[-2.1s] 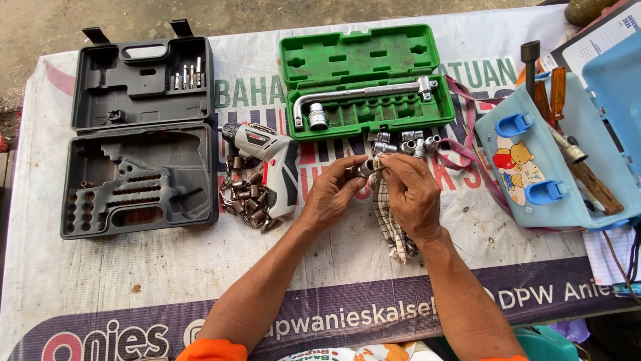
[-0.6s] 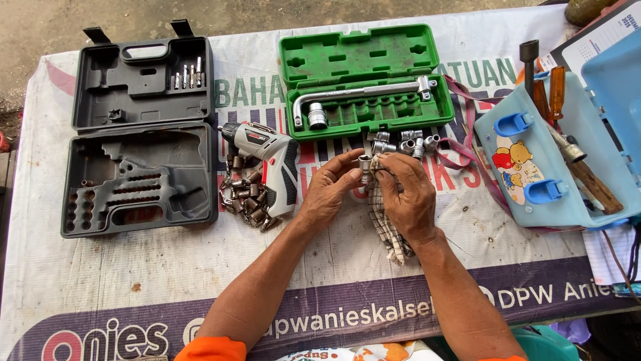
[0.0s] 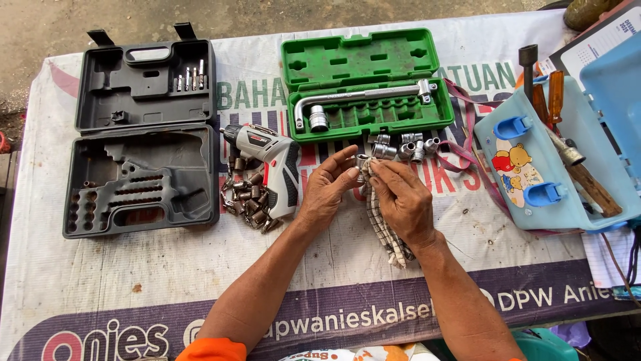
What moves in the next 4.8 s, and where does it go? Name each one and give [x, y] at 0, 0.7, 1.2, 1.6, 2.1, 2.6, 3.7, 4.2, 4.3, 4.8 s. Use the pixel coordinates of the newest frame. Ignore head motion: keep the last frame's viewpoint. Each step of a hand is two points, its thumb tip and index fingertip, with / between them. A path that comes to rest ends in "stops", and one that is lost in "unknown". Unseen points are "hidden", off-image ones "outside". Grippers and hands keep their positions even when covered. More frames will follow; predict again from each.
left hand: [356, 169]/[353, 146] [365, 178]/[360, 151] [364, 175]/[360, 149] [352, 165]/[355, 147] [351, 165]/[353, 147] [354, 167]/[354, 147] [353, 164]/[353, 147] [350, 164]/[354, 153] [350, 164]/[354, 155] [350, 163]/[353, 160]

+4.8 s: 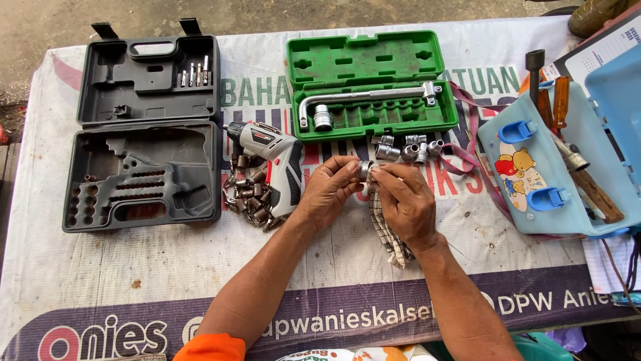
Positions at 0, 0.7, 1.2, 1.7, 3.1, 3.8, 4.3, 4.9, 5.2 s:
left hand: [354, 164]/[357, 161] [365, 169]/[371, 158] [366, 171]/[370, 156] [364, 173]/[363, 154] [362, 170]/[365, 153] [366, 173]/[364, 153] [360, 170]/[362, 153] [355, 166]/[360, 149] [364, 174]/[364, 153]

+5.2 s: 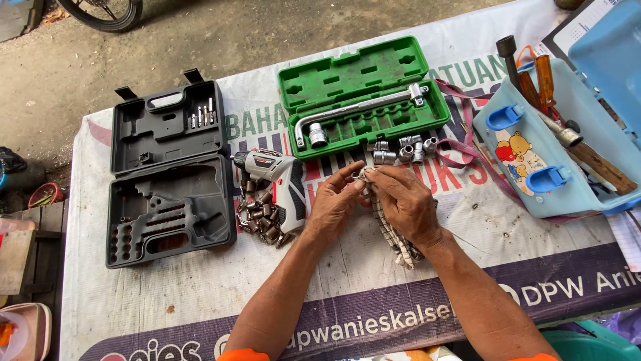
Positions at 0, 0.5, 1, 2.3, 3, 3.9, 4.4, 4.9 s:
right hand: [374, 183]/[366, 173] [370, 185]/[364, 176] [370, 184]/[362, 177] [372, 183]/[369, 172] [380, 176]/[378, 167] [376, 179]/[371, 171] stops

